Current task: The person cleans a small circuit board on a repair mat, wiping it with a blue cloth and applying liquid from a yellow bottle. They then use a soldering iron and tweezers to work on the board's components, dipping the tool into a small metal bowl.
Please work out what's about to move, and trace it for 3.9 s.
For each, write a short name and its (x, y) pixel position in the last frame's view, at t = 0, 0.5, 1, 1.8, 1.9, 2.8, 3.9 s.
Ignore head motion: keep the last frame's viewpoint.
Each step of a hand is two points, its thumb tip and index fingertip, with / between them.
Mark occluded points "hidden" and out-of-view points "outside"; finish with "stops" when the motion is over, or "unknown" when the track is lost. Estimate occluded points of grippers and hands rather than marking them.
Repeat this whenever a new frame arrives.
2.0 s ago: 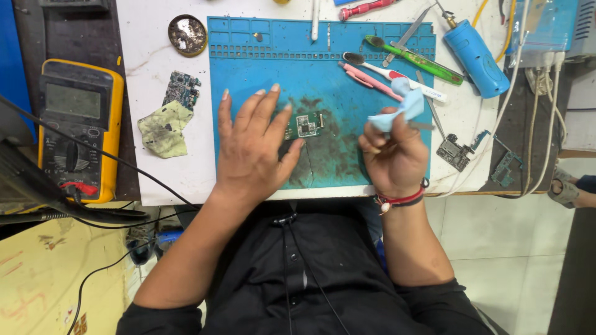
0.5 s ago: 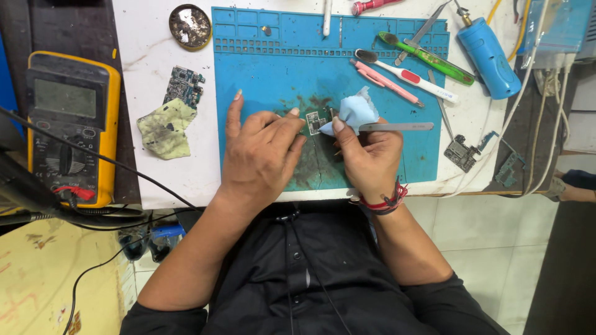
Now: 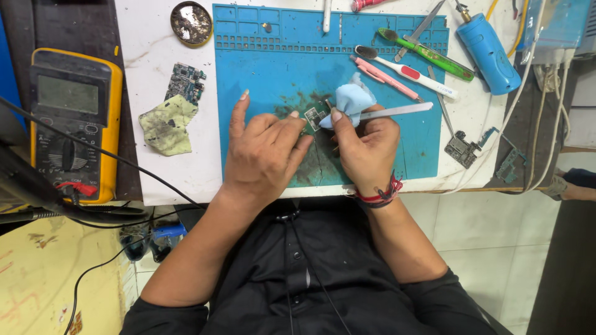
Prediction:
light blue cloth: (351, 100) (339, 97) (335, 101) (410, 77) (411, 82) (384, 114) (447, 85)
metal tweezers: (394, 112) (387, 105) (380, 116) (453, 98) (465, 94) hidden hidden
left hand: (307, 138)/(302, 123) (307, 139)/(301, 125) (307, 138)/(300, 122) (298, 137)/(300, 114) (297, 136)/(300, 112) (291, 133)/(295, 110) (308, 140)/(302, 119)
right hand: (337, 113)/(338, 107) (332, 109)/(331, 106) (336, 110)/(333, 96) (412, 80)/(392, 86) (431, 71)/(405, 96) (371, 128)/(381, 96) (482, 70)/(477, 74)

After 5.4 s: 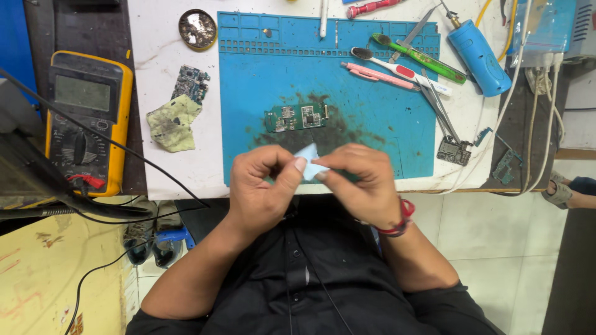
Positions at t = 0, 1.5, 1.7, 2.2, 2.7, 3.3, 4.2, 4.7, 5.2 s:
light blue cloth: (308, 162) (328, 165) (352, 166) (402, 106) (395, 104) (389, 107) (388, 107) (386, 106) (383, 106)
yellow squeeze bottle: hidden hidden hidden hidden (309, 7) (247, 90) (261, 103) (257, 105) (125, 25)
left hand: (302, 163)/(298, 175) (319, 158)/(311, 134) (335, 163)/(355, 140) unknown
right hand: (320, 174)/(314, 160) (337, 186)/(318, 181) (365, 157)/(336, 147) (400, 113)/(397, 97) (394, 113)/(389, 97) (385, 114)/(382, 98) (384, 114)/(380, 99) stops

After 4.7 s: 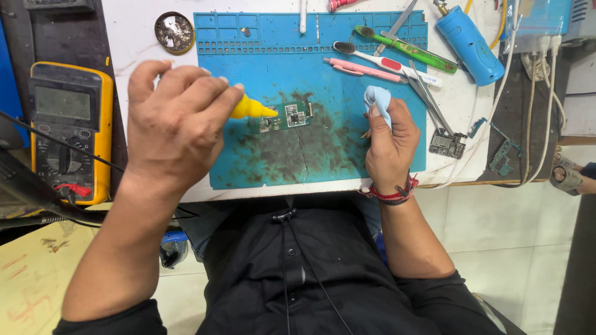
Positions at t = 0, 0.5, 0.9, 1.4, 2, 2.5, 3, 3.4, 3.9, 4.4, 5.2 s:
light blue cloth: (377, 100) (374, 100) (371, 103) (311, 125) (301, 115) (306, 118) (312, 126) (312, 121) (298, 117) (293, 114) (299, 122)
yellow squeeze bottle: (240, 106) (103, 32) (110, 23) (117, 27) stops
left hand: (219, 93)/(230, 89) (137, 58)/(100, 27) (138, 55)/(67, 6) (281, 132)/(274, 103) (286, 132)/(281, 105) (287, 133)/(281, 105) (286, 133)/(281, 106) (285, 132)/(280, 106) (285, 132)/(280, 108) (277, 136)/(280, 107) (276, 136)/(279, 106)
right hand: (374, 109)/(370, 93) (373, 111)/(369, 92) (369, 113)/(364, 96) (311, 144)/(309, 121) (304, 144)/(304, 127) (307, 151)/(310, 138) (314, 154)/(319, 144) (312, 150)/(316, 137) (300, 150)/(301, 134) (295, 151)/(298, 133) (299, 156)/(303, 141)

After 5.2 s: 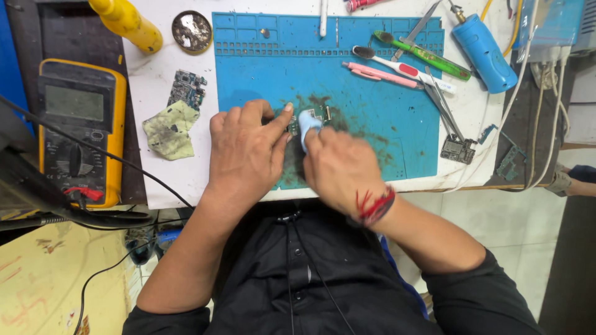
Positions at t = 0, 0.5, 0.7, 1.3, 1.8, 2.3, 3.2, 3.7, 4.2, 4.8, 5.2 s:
light blue cloth: (309, 125) (315, 121) (312, 129) (313, 133) (324, 138) (319, 139) (319, 123) (323, 129) (322, 118) (311, 119) (315, 118)
right hand: (309, 159)/(313, 143) (316, 150)/(319, 140) (313, 155)/(316, 141) (314, 161)/(318, 145) (326, 166)/(325, 147) (321, 165)/(315, 141) (319, 151)/(316, 123) (324, 154)/(322, 131) (332, 131)/(318, 117) (319, 134)/(310, 121) (318, 135)/(313, 121)

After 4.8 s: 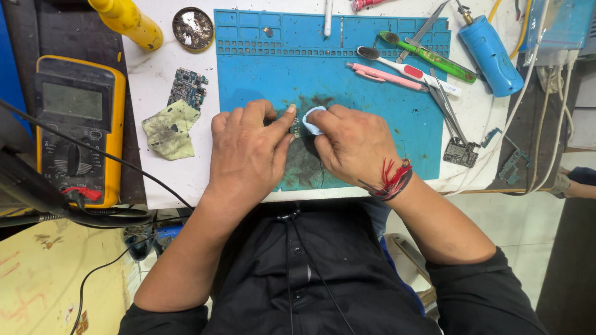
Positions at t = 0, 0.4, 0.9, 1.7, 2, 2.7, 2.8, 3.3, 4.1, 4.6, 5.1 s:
light blue cloth: (313, 119) (316, 119) (315, 120) (330, 114) (331, 127) (311, 126) (311, 126) (309, 129) (316, 126) (315, 130) (328, 120)
small green circuit board: (298, 124) (299, 124) (299, 124) (303, 120) (305, 119) (305, 111) (305, 111) (305, 111) (304, 113) (307, 113) (316, 116)
left hand: (290, 140)/(293, 110) (290, 140)/(293, 110) (289, 139)/(292, 110) (280, 127)/(297, 102) (308, 154)/(294, 107) (311, 154)/(296, 107) (311, 156)/(295, 107) (309, 154)/(297, 106) (311, 153)/(296, 105) (311, 154)/(299, 106) (324, 156)/(314, 99)
right hand: (321, 135)/(312, 122) (319, 135)/(314, 121) (319, 137)/(313, 122) (336, 133)/(330, 116) (336, 138)/(329, 126) (323, 140)/(310, 129) (322, 140)/(309, 129) (320, 142)/(309, 130) (325, 138)/(313, 128) (331, 142)/(317, 135) (343, 131)/(327, 123)

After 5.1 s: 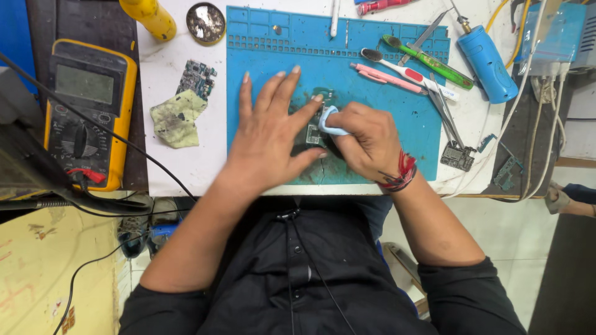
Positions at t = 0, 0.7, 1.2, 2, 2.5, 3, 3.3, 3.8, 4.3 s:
light blue cloth: (330, 120) (314, 130) (311, 135) (313, 129) (311, 129) (310, 134) (312, 139) (311, 138) (319, 145)
small green circuit board: (318, 115) (322, 106) (325, 105) (323, 104) (323, 104) (320, 113) (320, 116) stops
left hand: (324, 155)/(317, 98) (316, 157)/(322, 101) (315, 156)/(321, 101) stops
right hand: (344, 131)/(328, 122) (327, 146)/(314, 135) (325, 151)/(312, 142) (325, 142)/(315, 132) (324, 142)/(315, 131) (321, 151)/(313, 139) (323, 154)/(316, 144) (327, 158)/(315, 143) (329, 160)/(320, 146)

